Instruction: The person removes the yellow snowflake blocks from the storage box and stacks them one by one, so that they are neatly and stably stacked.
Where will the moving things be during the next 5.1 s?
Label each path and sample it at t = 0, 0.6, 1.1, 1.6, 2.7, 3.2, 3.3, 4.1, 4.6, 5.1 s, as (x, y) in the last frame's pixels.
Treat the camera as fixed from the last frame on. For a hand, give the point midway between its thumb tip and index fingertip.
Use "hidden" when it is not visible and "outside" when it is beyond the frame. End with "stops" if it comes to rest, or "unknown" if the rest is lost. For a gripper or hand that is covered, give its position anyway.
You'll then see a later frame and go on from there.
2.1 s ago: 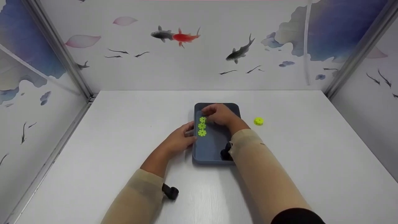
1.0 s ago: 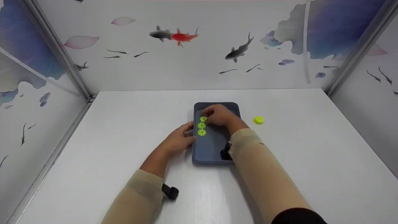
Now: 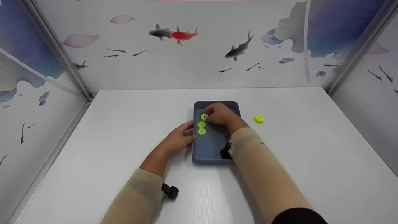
yellow snowflake block: (204, 117) (203, 112) (211, 97) (234, 102) (262, 108) (261, 115) (260, 116) stops
right hand: (207, 117) (207, 110) (215, 96) (238, 100) (267, 107) (267, 113) (266, 114) (266, 115) (267, 112) (253, 107)

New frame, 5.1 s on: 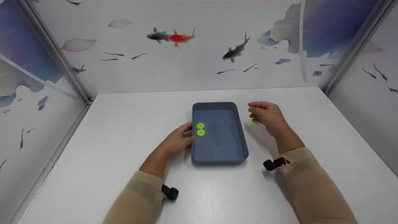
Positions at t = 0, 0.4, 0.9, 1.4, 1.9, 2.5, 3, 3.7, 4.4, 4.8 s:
right hand: (250, 108) (237, 112) (225, 115) (209, 110) (204, 118) (203, 122) stops

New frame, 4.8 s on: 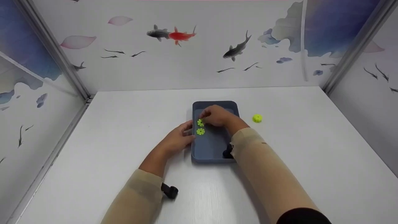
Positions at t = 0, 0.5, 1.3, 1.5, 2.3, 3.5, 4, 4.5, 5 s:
yellow snowflake block: (201, 123) (201, 115) (227, 104) (234, 105) (257, 108) (258, 117) stops
right hand: (204, 121) (204, 112) (232, 101) (239, 102) (261, 106) (264, 115) (265, 112) (251, 106) (233, 107)

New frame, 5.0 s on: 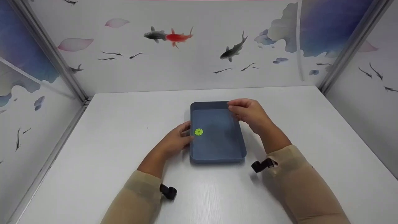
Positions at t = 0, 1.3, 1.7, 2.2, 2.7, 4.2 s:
yellow snowflake block: (198, 132) (198, 132) (198, 132) (198, 132) (199, 131) (214, 111)
right hand: (231, 107) (200, 124) (203, 129) (204, 131) (205, 132) (217, 108)

